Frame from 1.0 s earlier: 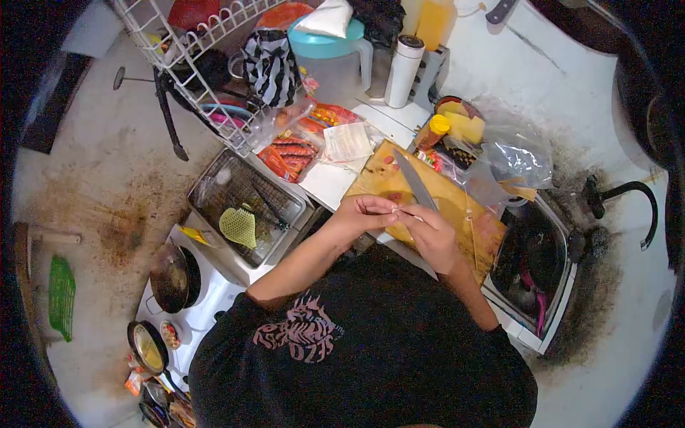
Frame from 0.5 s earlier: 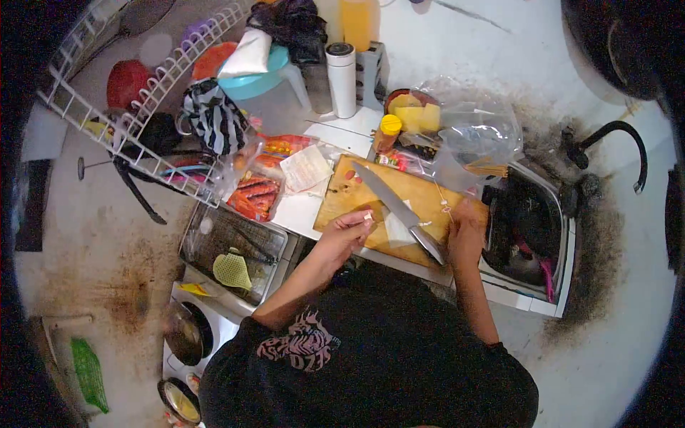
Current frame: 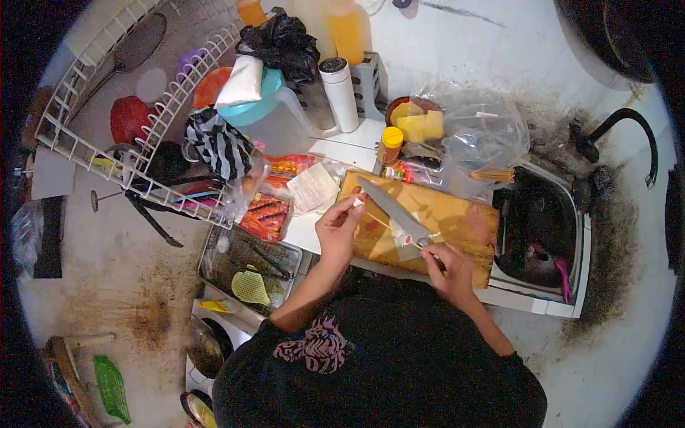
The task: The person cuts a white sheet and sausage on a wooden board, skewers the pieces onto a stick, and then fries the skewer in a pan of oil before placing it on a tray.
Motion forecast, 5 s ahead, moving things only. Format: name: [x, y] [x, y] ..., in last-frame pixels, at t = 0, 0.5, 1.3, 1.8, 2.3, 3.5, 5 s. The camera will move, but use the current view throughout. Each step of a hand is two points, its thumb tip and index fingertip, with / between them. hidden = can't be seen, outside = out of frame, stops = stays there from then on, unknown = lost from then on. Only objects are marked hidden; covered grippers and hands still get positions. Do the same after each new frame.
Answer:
wooden skewer with sausage and white pieces: [401, 235] [385, 226] [377, 225] [374, 227] [372, 227] [374, 229] [363, 193]
sausage slice wrapped in white strip: [358, 202] [348, 205] [344, 210] [344, 213] [349, 216] [359, 224] [351, 191]
left hand: [361, 209]/[357, 196] [351, 212]/[345, 202] [343, 212]/[341, 204] [342, 217]/[340, 208] [348, 221]/[346, 211] [356, 228]/[355, 216] [367, 232]/[367, 222]
right hand: [429, 255]/[429, 250] [418, 244]/[416, 240] [410, 242]/[409, 236] [405, 243]/[404, 238] [403, 243]/[401, 237] [402, 247]/[401, 240] [386, 204]/[378, 194]

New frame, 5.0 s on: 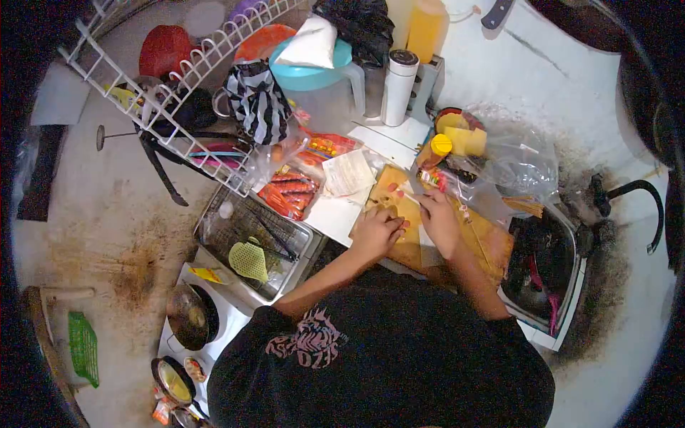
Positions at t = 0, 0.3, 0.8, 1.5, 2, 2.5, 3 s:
sausage slice wrapped in white strip: [393, 187] [406, 185] stops
sausage slice: [406, 224] [405, 222] [393, 222] [390, 231] [395, 235] [416, 228] [410, 234]
small white strip: hidden hidden hidden [442, 226] [447, 230] [427, 222] [409, 227]
large kitchen knife: [425, 209] [436, 223] [444, 227] stops
right hand: [424, 209]/[419, 197] [459, 237]/[459, 231] [447, 231]/[450, 222] [452, 235]/[453, 224] [449, 229]/[450, 224] [432, 229]/[459, 195] [418, 243]/[439, 203]

